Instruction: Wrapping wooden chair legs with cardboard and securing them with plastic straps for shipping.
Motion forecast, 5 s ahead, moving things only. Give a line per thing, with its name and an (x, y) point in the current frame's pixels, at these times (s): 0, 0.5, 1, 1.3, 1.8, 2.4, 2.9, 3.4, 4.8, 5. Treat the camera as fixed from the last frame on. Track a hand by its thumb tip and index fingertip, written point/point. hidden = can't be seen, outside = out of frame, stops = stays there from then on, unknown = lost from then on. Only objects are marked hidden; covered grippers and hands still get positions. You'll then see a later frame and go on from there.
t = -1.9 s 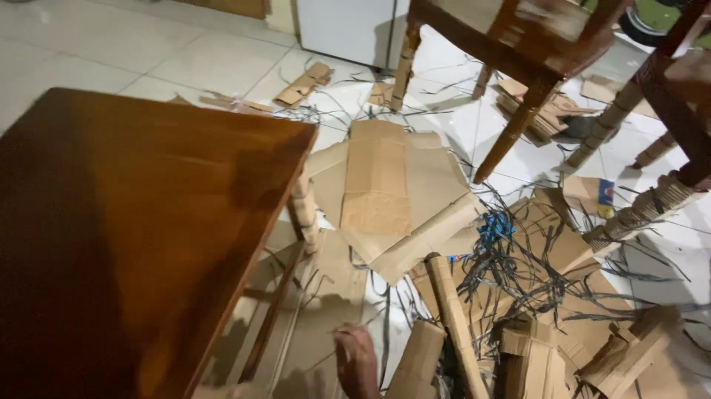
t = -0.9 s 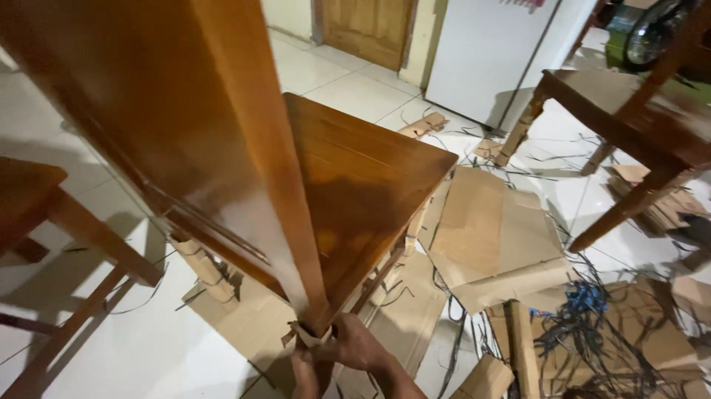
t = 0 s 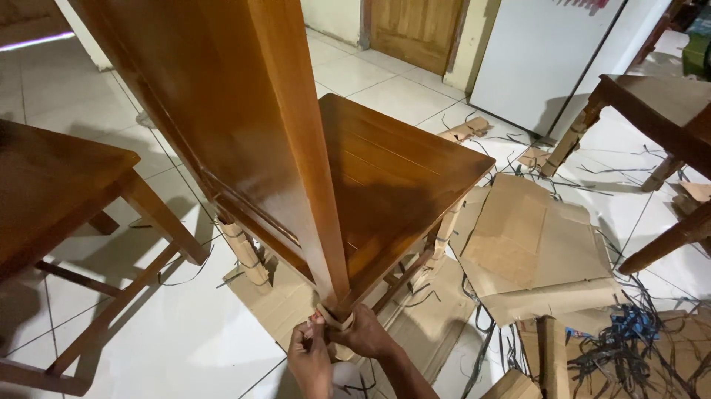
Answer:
thin black plastic strap: (324, 321) (325, 334) (324, 349) (337, 363) (354, 346) (354, 337) (358, 343) (353, 339) (346, 336) (344, 337)
left hand: (319, 318)/(322, 328) (314, 335)/(318, 339) (311, 359)/(317, 366) (333, 368)/(338, 370) (358, 352)/(358, 354) (349, 341)/(351, 346) (355, 342)/(359, 341) (353, 345)/(355, 340) (343, 354)/(347, 361) (341, 351)/(348, 356)
right hand: (322, 330)/(333, 333) (328, 334)/(341, 309) (335, 331)/(342, 323) (339, 335)/(349, 328) (361, 337)/(356, 340) (360, 341)/(356, 341) (355, 350)/(358, 356) (356, 342)/(356, 342) (354, 337)/(346, 336) (349, 342)/(343, 336)

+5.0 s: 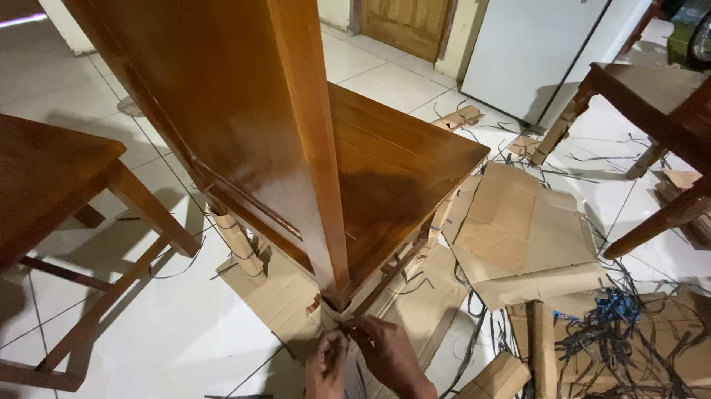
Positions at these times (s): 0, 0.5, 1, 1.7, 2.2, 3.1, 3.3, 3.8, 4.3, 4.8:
left hand: (339, 340)/(346, 344) (317, 332)/(329, 341) (336, 328)/(338, 332) (337, 338)/(343, 326) (337, 334)/(344, 342) (322, 322)/(327, 335) (317, 319)/(325, 325) (317, 333)/(325, 333) (324, 340)/(330, 352) (336, 345)/(340, 346)
right hand: (348, 332)/(342, 325) (352, 330)/(346, 327) (353, 329)/(351, 330) (352, 330)/(349, 336) (350, 329)/(351, 331) (356, 328)/(352, 333) (359, 339)/(352, 344) (358, 320)/(354, 333) (360, 327)/(349, 334) (345, 337)/(337, 334)

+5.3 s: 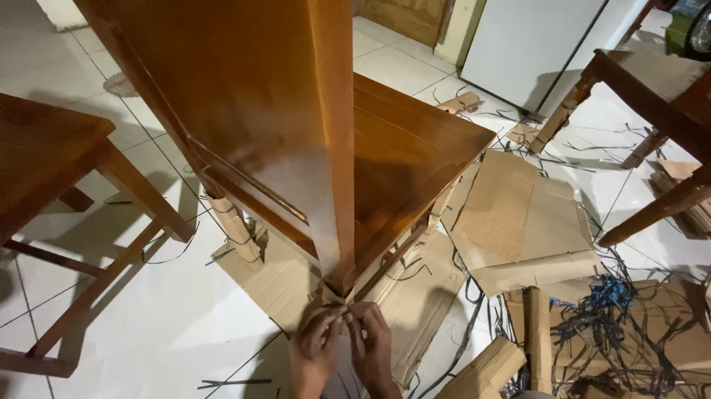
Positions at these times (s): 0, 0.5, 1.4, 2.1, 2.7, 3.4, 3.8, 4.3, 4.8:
thin black plastic strap: (345, 310) (346, 312) (348, 311) (344, 314) (343, 313) (345, 325) (346, 337) (388, 360) (394, 365)
left hand: (339, 319)/(344, 308) (342, 313)/(344, 307) (344, 313)/(347, 308) (338, 320)/(341, 310) (330, 311)/(332, 305) (328, 309)/(328, 303) (328, 311)/(327, 304) (355, 322)/(317, 300) (345, 295)/(330, 298)
right hand: (348, 314)/(346, 319) (352, 315)/(350, 319) (351, 318)/(347, 317) (345, 320)/(345, 318) (352, 318)/(349, 319) (349, 335)/(357, 351) (344, 350)/(350, 363) (384, 351)/(385, 373) (400, 361)/(396, 374)

